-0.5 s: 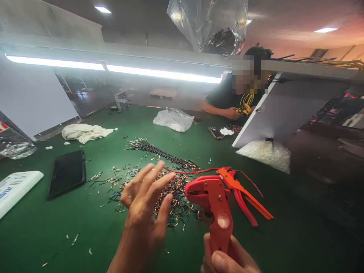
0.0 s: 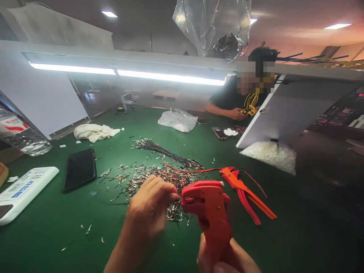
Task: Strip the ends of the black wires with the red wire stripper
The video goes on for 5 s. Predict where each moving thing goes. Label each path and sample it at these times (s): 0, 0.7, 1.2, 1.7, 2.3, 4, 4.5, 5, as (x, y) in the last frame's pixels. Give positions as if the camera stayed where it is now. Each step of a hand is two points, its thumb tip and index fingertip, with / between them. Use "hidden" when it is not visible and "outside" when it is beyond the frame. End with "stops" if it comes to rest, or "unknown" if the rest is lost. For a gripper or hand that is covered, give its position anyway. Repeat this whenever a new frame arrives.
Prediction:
black wire with blue tip: (134, 196) (145, 204) (145, 206) (157, 209) (146, 212) (143, 224) (144, 227) (147, 228)
left hand: (170, 190)/(176, 200) (171, 190)/(177, 204) (170, 198)/(174, 216) (172, 208)/(177, 210) (163, 203)/(166, 214) (168, 218)/(165, 233) (166, 229)/(163, 244) (172, 233)/(170, 228)
right hand: (213, 269)/(205, 265) (214, 272)/(200, 271) outside/(204, 270) unknown

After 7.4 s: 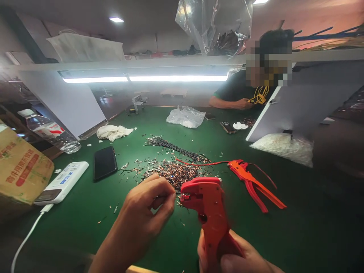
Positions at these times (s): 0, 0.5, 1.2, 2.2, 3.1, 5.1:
red wire stripper: (213, 212) (211, 219) (213, 222) (218, 192) hidden (215, 196)
black wire with blue tip: (156, 203) (157, 206) (158, 215) hidden hidden (166, 198)
left hand: (170, 191)/(172, 208) (163, 202)/(162, 220) (164, 211)/(160, 226) (166, 194)/(171, 200) (208, 210)/(225, 215) unknown
right hand: (217, 271)/(201, 272) outside outside (215, 217)/(203, 217) unknown

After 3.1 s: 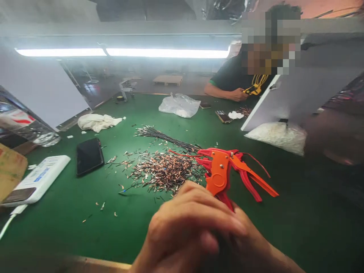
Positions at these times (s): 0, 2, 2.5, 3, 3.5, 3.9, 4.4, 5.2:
red wire stripper: hidden (210, 189) (235, 179) (222, 176) (215, 181) (212, 185) (216, 181) (228, 187)
black wire with blue tip: hidden (157, 194) (195, 188) (171, 168) (170, 181) (168, 190) (167, 202) (192, 199)

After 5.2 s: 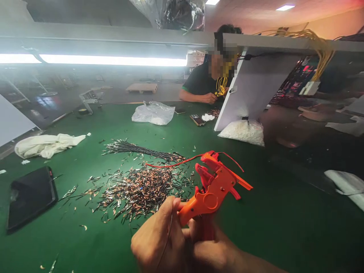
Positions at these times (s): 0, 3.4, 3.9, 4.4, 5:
red wire stripper: (209, 199) hidden hidden (194, 203) (186, 208)
black wire with blue tip: (169, 229) (92, 224) (98, 221) (88, 245) (81, 249)
left hand: (168, 204)/(173, 201) (135, 197)/(140, 207) (137, 204)/(142, 199) (138, 206)/(145, 205) (128, 214)/(143, 211)

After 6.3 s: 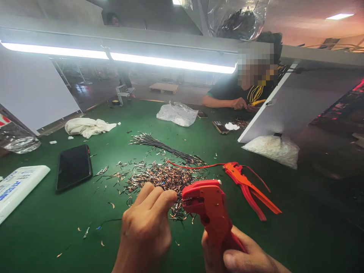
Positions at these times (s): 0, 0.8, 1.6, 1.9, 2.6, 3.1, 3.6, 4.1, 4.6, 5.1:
red wire stripper: (215, 215) (214, 216) (217, 208) (215, 207) (213, 215) (215, 220) (215, 214) (216, 217) stops
black wire with blue tip: (131, 218) (127, 219) (120, 226) (126, 226) (119, 232) (119, 237) (121, 239) (118, 243) (132, 244) (175, 206)
left hand: (161, 200)/(176, 206) (158, 208)/(175, 215) (166, 198)/(173, 201) (169, 200)/(178, 202) (161, 202)/(171, 208) (161, 206)/(165, 227) (169, 207)/(176, 205) (163, 202)/(170, 212) (165, 203)/(167, 226) (168, 200)/(171, 220)
right hand: (227, 267)/(216, 269) (216, 262)/(216, 262) (226, 248)/(208, 260) (219, 237)/(203, 242) (219, 267)/(213, 267) outside (217, 253)/(220, 266) outside outside outside

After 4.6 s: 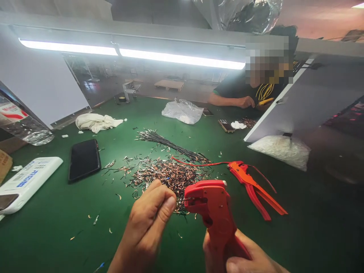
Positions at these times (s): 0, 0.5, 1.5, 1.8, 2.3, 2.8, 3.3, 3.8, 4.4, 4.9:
red wire stripper: (218, 215) (220, 215) (223, 214) (225, 206) (218, 200) (228, 196) (235, 182) (238, 184) (236, 182) (240, 175)
black wire with blue tip: (139, 231) (180, 200) (185, 198) (163, 199) (146, 225) (161, 222) (159, 219) (164, 220) (172, 228) (173, 219)
left hand: (170, 196)/(172, 218) (173, 193)/(176, 212) (180, 198)/(185, 210) (174, 193)/(179, 199) (187, 201)/(194, 203) (195, 207)/(202, 213) (200, 206)/(207, 208) (202, 212)/(211, 215) (202, 224)/(210, 244) (195, 203)/(203, 201)
right hand: outside outside/(217, 265) (229, 262)/(219, 271) (239, 242)/(214, 251) (221, 233)/(206, 228) (222, 247)/(206, 211) (225, 203)/(227, 179) (222, 204)/(216, 204) (224, 205)/(217, 206) (218, 191)/(214, 191)

